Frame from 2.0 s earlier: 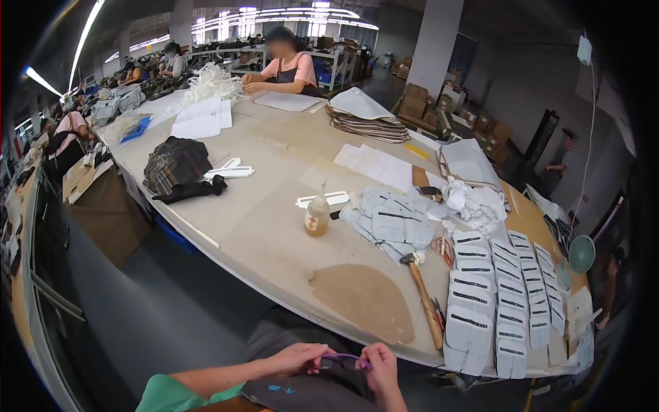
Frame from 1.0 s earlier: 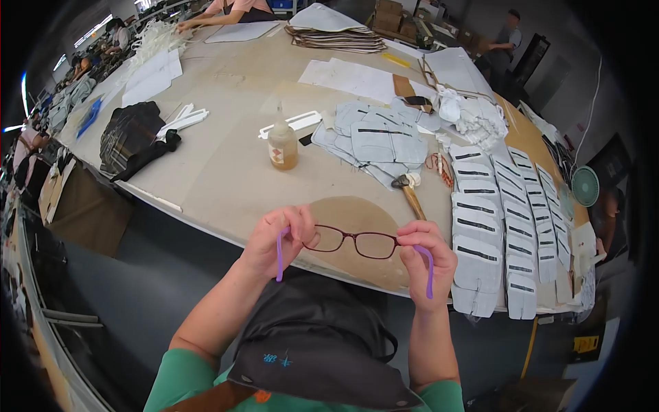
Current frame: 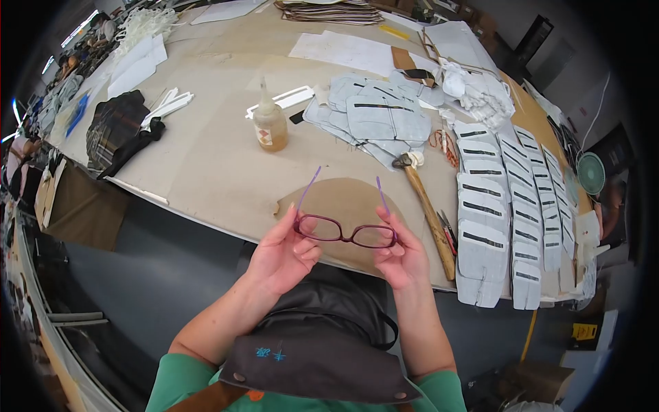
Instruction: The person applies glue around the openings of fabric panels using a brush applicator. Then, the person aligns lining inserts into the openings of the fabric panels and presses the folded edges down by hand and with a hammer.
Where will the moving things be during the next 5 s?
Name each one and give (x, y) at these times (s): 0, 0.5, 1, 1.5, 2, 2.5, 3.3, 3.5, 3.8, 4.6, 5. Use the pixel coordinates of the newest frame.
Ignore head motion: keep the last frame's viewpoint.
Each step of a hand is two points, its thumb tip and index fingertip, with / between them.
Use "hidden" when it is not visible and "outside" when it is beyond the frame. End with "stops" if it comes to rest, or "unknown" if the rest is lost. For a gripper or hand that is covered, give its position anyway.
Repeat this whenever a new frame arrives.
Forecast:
purple eyeglasses: (347, 234) (345, 233) (340, 237) (373, 326) outside hidden hidden hidden hidden hidden hidden
gray fabric panel with slot: (481, 256) (481, 256) (481, 256) (481, 256) (481, 256) (481, 256) (477, 254) (548, 258) (408, 261) (339, 249) (343, 249)
left hand: (288, 207)/(302, 213) (284, 204)/(295, 214) (277, 206)/(289, 213) (230, 345)/(248, 346) unknown
right hand: (396, 215)/(381, 210) (392, 216)/(376, 208) (390, 211)/(375, 203) (479, 357)/(495, 343) unknown

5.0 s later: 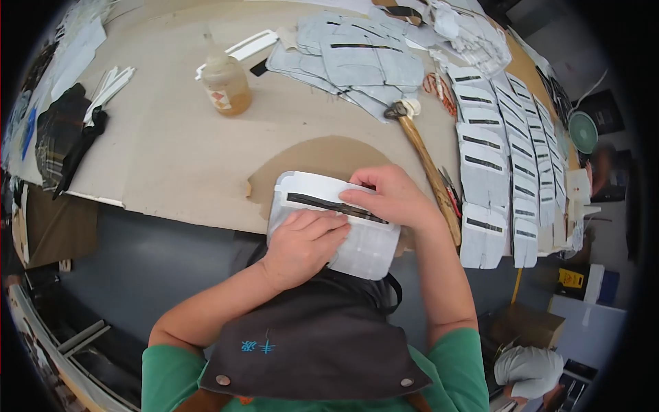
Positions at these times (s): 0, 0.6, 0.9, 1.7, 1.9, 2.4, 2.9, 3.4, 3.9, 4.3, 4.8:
gray fabric panel with slot: (336, 225) (328, 213) (331, 215) (331, 216) (330, 216) (330, 215) (332, 216) (333, 218) (355, 219) (355, 214) (362, 213)
left hand: (337, 241)/(348, 228) (371, 238)/(368, 229) (368, 237)/(370, 231) (365, 237)/(368, 230) (365, 237)/(368, 231) (363, 230)/(367, 225) (362, 228)/(364, 224) (348, 224)/(348, 216) (312, 229)/(320, 196) (312, 229)/(315, 188) (311, 206)/(323, 178)
right hand: (348, 197)/(358, 200) (365, 181)/(362, 192) (369, 196)/(367, 197) (388, 237)/(378, 228) (389, 232)/(379, 229) (390, 232)/(384, 227) (400, 240)/(396, 233) (393, 239)/(391, 226) (377, 221)/(375, 206) (327, 213)/(333, 207) (332, 209)/(340, 204)

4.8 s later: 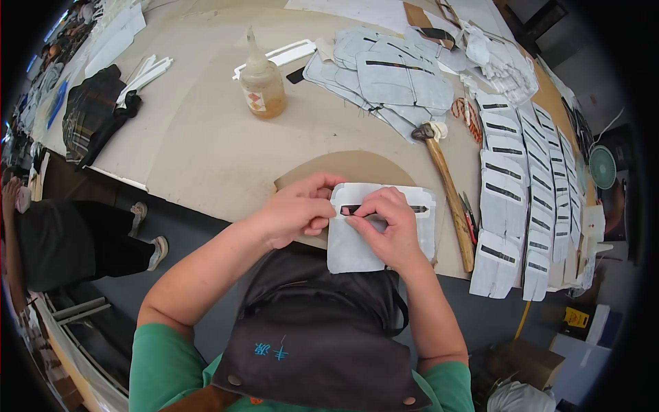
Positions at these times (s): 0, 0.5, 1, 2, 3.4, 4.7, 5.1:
gray fabric panel with slot: (381, 228) (377, 226) (376, 225) (348, 223) (358, 227) (364, 232) (358, 230)
left hand: (333, 215)/(347, 189) (325, 210)/(340, 213) (324, 210)/(331, 213) (320, 214)/(324, 196) (341, 226)/(354, 214) (345, 244)/(371, 226) (352, 242)/(363, 228)
right hand: (353, 221)/(361, 217) (350, 223)/(356, 217) (353, 218)/(357, 212) (347, 207)/(346, 203) (385, 232)/(372, 219) (421, 248)/(414, 232) (386, 241)/(384, 216)

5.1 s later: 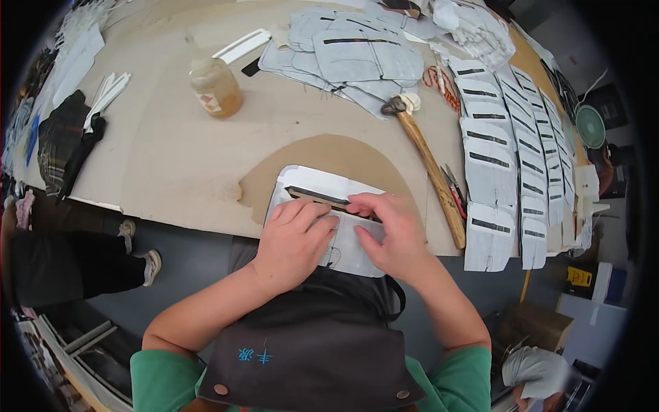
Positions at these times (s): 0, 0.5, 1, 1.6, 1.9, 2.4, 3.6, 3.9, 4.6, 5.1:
gray fabric panel with slot: (333, 220) (333, 219) (333, 219) (332, 217) (331, 217) (327, 219) (348, 182) (346, 178) (325, 183) (335, 185)
wooden-handled hammer with wrapped head: (429, 163) (429, 163) (425, 152) (429, 225) (429, 230) (430, 180) (435, 191) stops
left hand: (329, 234)/(338, 218) (327, 235)/(334, 220) (325, 237)/(337, 214) (328, 243)/(326, 218) (327, 245)/(325, 218) (283, 263)/(293, 240) (282, 199)/(288, 185) (298, 215)/(296, 206) (288, 221)/(286, 203) (301, 224)/(307, 206)
right hand: (365, 229)/(358, 203) (359, 227)/(349, 211) (424, 170)/(433, 151) (419, 238)/(414, 237) (399, 251)/(406, 257) (428, 189)/(429, 165) (396, 213)/(401, 189) (330, 215)/(333, 194) (307, 212)/(294, 207) (333, 232)/(336, 213)

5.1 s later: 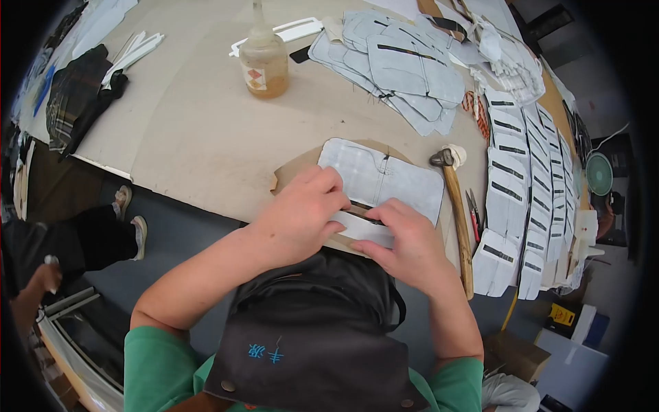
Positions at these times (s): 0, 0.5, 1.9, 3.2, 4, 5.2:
gray fabric panel with slot: (377, 193) (375, 193) (371, 201) (377, 200) (380, 206) (375, 200)
left hand: (334, 226)/(345, 208) (340, 226)/(352, 212) (352, 237)/(359, 223) (350, 236)/(369, 224) (354, 239)/(374, 229) (350, 242)/(359, 234)
right hand: (366, 239)/(372, 220) (378, 223)/(369, 216) (376, 241)/(369, 228) (381, 249)/(373, 233) (408, 263)/(409, 241) (374, 247)/(372, 228)

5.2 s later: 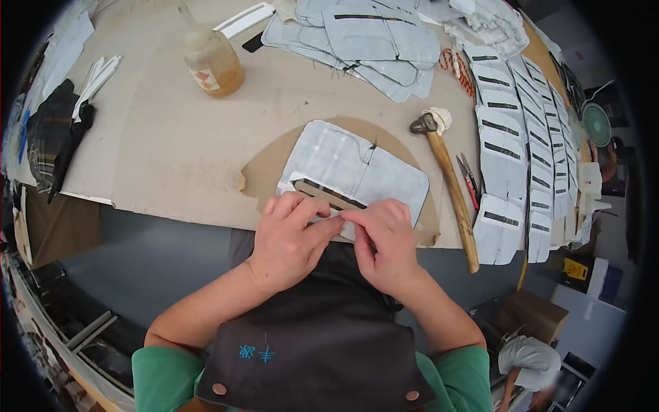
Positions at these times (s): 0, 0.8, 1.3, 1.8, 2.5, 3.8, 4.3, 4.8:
gray fabric panel with slot: (352, 181) (353, 185) (346, 194) (342, 190) (341, 189) (355, 187) stops
wooden-handled hammer with wrapped head: (453, 183) (453, 183) (456, 172) (443, 233) (455, 171) (454, 178) stops
left hand: (332, 230)/(339, 221) (326, 233)/(344, 221) (302, 220)/(305, 205) (302, 224)/(305, 205) (287, 219)/(283, 200) (309, 230)/(330, 212) (336, 236)/(339, 227) (334, 236)/(343, 216)
right hand: (360, 232)/(353, 213) (384, 234)/(382, 217) (460, 191)/(460, 179) (414, 260)/(417, 265) (457, 189)/(463, 176) (364, 208)/(362, 191) (359, 224)/(351, 215) (357, 197)/(365, 191)

